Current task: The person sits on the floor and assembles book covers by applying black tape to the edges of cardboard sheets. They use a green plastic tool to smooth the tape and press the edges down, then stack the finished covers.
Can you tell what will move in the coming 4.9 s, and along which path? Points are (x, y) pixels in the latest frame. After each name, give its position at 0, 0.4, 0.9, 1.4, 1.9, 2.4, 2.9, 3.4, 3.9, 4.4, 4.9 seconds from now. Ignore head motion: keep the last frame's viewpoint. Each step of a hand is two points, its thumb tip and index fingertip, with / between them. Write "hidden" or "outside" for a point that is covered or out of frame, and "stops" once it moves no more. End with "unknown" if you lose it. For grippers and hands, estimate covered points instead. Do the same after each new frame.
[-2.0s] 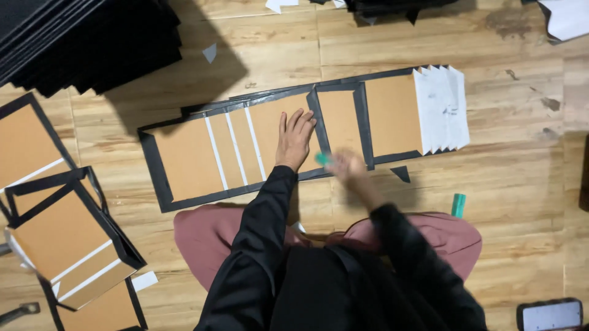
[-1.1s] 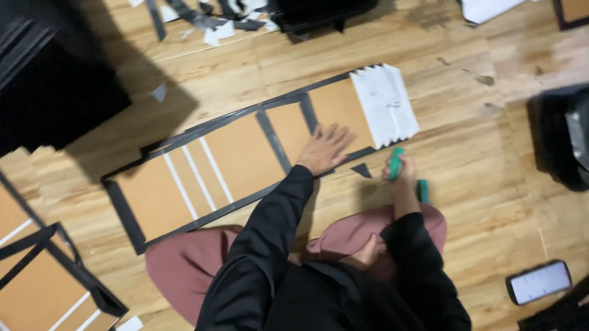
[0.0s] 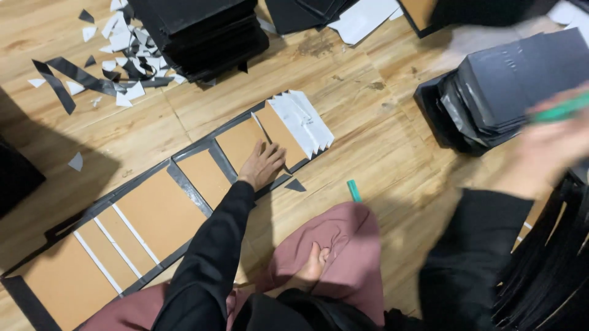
green plastic smoothing tool: (560, 110) (392, 154) (365, 150) (424, 82) (357, 120) (254, 128) (258, 130) (257, 127) (267, 155) (280, 179) (277, 185)
left hand: (273, 169)/(286, 156) (269, 180)/(280, 161) (263, 183)/(272, 161) (265, 183)/(271, 163) (264, 181)/(271, 164) (264, 179)/(269, 164) (263, 176)/(267, 166) (264, 175)/(265, 167) (264, 174)/(260, 172) (261, 172)/(264, 162) (262, 178)/(266, 160)
right hand: outside/(586, 91) (403, 147)/(400, 144) (339, 171)/(337, 165) (429, 78)/(433, 75) (352, 110)/(353, 107) (255, 134)/(254, 125) (257, 138)/(260, 129) (257, 133)/(260, 127) (266, 160)/(270, 153) (287, 179)/(288, 175) (277, 190)/(279, 181)

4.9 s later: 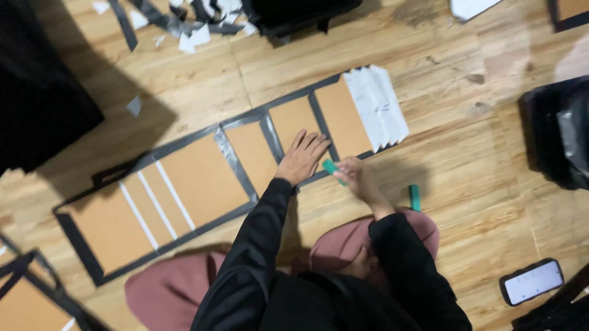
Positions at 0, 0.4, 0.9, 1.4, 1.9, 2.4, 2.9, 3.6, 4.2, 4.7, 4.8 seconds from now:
green plastic smoothing tool: (332, 169) (313, 105) (334, 150) (330, 145) (294, 168) (280, 184) (294, 202) (394, 156) (351, 150) (331, 143) (313, 149)
black-edged cardboard cover with three white stripes: (156, 204) (156, 204) (156, 204) (156, 204) (156, 204) (156, 204) (156, 204) (156, 204) (159, 208) (173, 199) (173, 199)
black-edged cardboard cover: (294, 120) (294, 120) (294, 120) (294, 120) (294, 120) (294, 120) (294, 120) (294, 120) (306, 133) (309, 133) (295, 128)
left hand: (319, 159)/(329, 141) (320, 161)/(323, 149) (312, 164)/(310, 143) (291, 204)/(285, 175) (291, 207)/(274, 173) (290, 204)/(268, 169) (288, 212)/(273, 169) (244, 198)/(240, 204) (232, 206)/(234, 205) (252, 200)/(256, 202) (255, 199)/(256, 200)
right hand: (332, 175)/(335, 166) (314, 110)/(319, 103) (332, 154)/(336, 146) (329, 151)/(333, 142) (294, 174)/(298, 166) (280, 190)/(283, 181) (294, 208)/(295, 198) (373, 168)/(375, 161) (343, 153)/(352, 142) (324, 145)/(330, 145) (306, 154)/(312, 152)

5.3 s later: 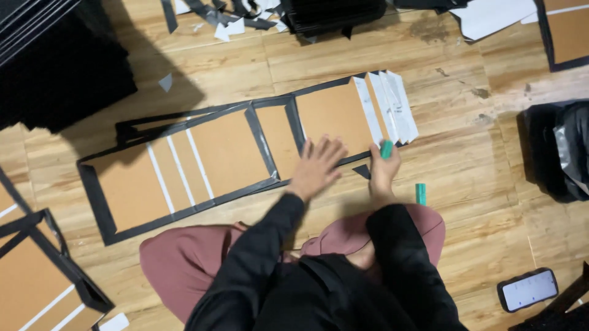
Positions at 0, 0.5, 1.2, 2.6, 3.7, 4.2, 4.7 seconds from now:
green plastic smoothing tool: (387, 150) (358, 163) (380, 160) (354, 105) (408, 192) hidden hidden
black-edged cardboard cover: (333, 118) (306, 132) (301, 126) stops
left hand: (343, 173)/(348, 148) (307, 175)/(306, 153) (332, 155)/(347, 144) (329, 150)/(336, 138) (7, 318)/(37, 317) outside (45, 213)/outside
right hand: (371, 144)/(380, 141) (345, 165)/(361, 158) (389, 152)/(376, 149) (350, 114)/(360, 112) (432, 189)/(423, 185) (544, 226)/(528, 221) (534, 121)/(527, 123)

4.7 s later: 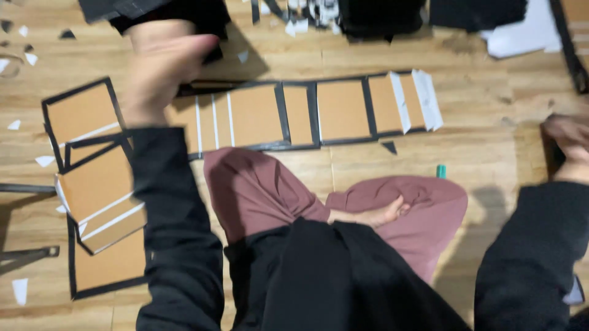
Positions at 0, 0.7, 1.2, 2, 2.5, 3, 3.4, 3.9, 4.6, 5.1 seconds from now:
green plastic smoothing tool: hidden (421, 117) (389, 114) (412, 121) (381, 78) (379, 114) (383, 115) (376, 98) (416, 142) (422, 138)
black-edged cardboard cover: (385, 104) (390, 100) (363, 96) (360, 85) (360, 78) (360, 78) (360, 78) (360, 78) (354, 88) (345, 103)
black-edged cardboard cover: (412, 100) (412, 100) (412, 100) (412, 100) (412, 100) (412, 100) (412, 100) (412, 100) (412, 100) (384, 96)
left hand: (207, 44)/(180, 58) (374, 133)/(383, 118) (363, 116)/(359, 110) (362, 119)/(381, 106) (366, 112)/(379, 101) (367, 108)/(373, 101) (364, 113)/(377, 98) (363, 111)/(373, 100) (367, 130)/(371, 119) (399, 124)/(413, 106)
right hand: (556, 106)/(550, 109) (409, 118)/(420, 116) (381, 114)/(387, 112) (419, 117)/(410, 116) (382, 83)/(384, 75) (379, 120)/(383, 114) (384, 119)/(392, 121) (376, 100)/(380, 99) (421, 143)/(417, 137) (414, 131)/(427, 131)

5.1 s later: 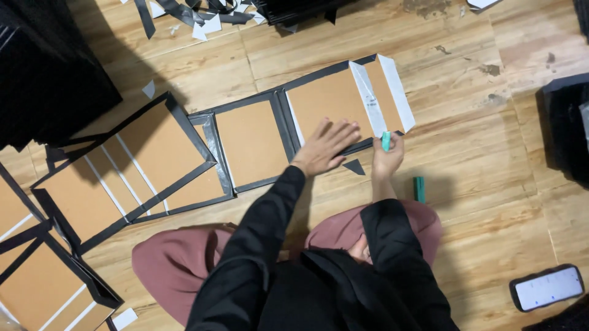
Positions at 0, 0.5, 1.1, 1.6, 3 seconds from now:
green plastic smoothing tool: (386, 142) (379, 133) (394, 99) (354, 92) (349, 80)
black-edged cardboard cover: (329, 106) (325, 98) (316, 100) stops
left hand: (347, 155)/(360, 130) (356, 144)/(391, 107) (355, 136)/(369, 112) (353, 131)/(360, 116) (350, 129)/(361, 108)
right hand: (375, 136)/(390, 132) (369, 134)/(375, 133) (392, 102)/(395, 95) (354, 97)/(357, 89) (353, 89)/(354, 79)

